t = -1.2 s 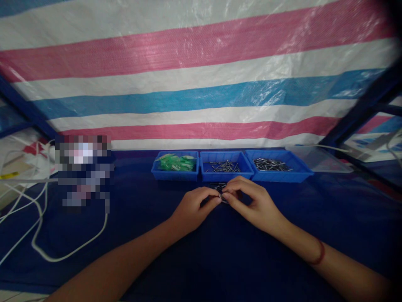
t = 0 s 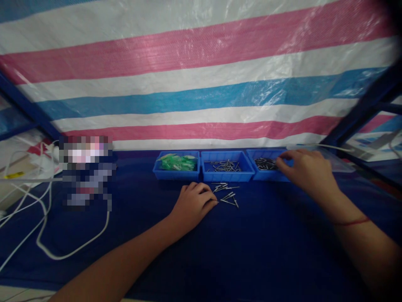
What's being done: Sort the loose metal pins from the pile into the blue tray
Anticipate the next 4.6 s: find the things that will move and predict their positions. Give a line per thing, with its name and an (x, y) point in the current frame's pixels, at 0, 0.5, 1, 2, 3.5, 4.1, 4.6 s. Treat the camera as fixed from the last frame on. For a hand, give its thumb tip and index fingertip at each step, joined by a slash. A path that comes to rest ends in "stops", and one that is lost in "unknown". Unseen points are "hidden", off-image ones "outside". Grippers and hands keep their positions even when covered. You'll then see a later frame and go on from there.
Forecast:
left hand: (218, 203)/(217, 203) (219, 198)/(218, 194) (218, 196)/(214, 187) (217, 193)/(217, 191) (214, 197)/(218, 194) (219, 196)/(220, 190) (217, 193)/(217, 191)
right hand: (278, 158)/(281, 162) (224, 195)/(218, 193) (226, 194)/(221, 196) (225, 194)/(225, 195) (227, 197)/(223, 192) (223, 201)/(219, 204) (222, 198)/(220, 204)

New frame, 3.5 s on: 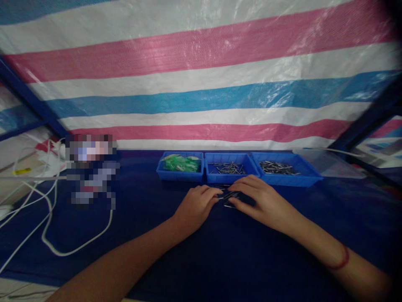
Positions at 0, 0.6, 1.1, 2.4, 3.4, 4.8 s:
left hand: (218, 199)/(223, 196) (224, 199)/(225, 193) (222, 195)/(222, 193) (232, 216)/(237, 197) (219, 200)/(222, 200) (220, 192)/(220, 193)
right hand: (233, 200)/(228, 194) (228, 204)/(224, 206) (228, 200)/(225, 206) (283, 157)/(285, 158) (229, 204)/(222, 203) (226, 198)/(225, 199)

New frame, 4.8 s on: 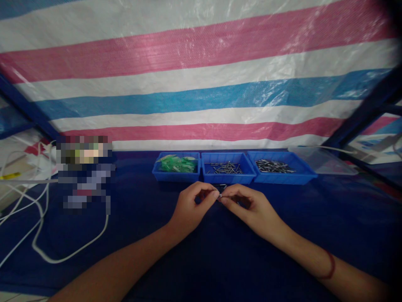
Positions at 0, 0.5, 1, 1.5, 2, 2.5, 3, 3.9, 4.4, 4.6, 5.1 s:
left hand: (216, 194)/(216, 194) (216, 196)/(218, 196) (216, 197)/(217, 196) (218, 204)/(223, 192) (215, 203)/(216, 203) (214, 199)/(217, 200) (218, 198)/(218, 193) (218, 197)/(219, 196) (219, 206)/(222, 202) (217, 202)/(218, 202) (220, 198)/(221, 199)
right hand: (222, 200)/(222, 200) (221, 201)/(220, 204) (225, 198)/(226, 198) (279, 156)/(276, 153) (266, 164)/(262, 162) (223, 204)/(217, 203) (224, 203)/(221, 206) (228, 194)/(228, 197) (290, 155)/(289, 159) (288, 160)/(288, 165) (227, 202)/(222, 197)

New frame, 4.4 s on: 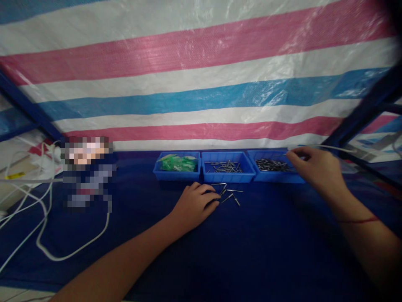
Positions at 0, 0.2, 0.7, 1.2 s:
left hand: (219, 204)/(222, 200) (217, 200)/(217, 200) (219, 195)/(221, 196) (218, 194)/(218, 191)
right hand: (289, 153)/(288, 157) (286, 158)/(287, 163) (227, 199)/(221, 195) (230, 191)/(227, 192)

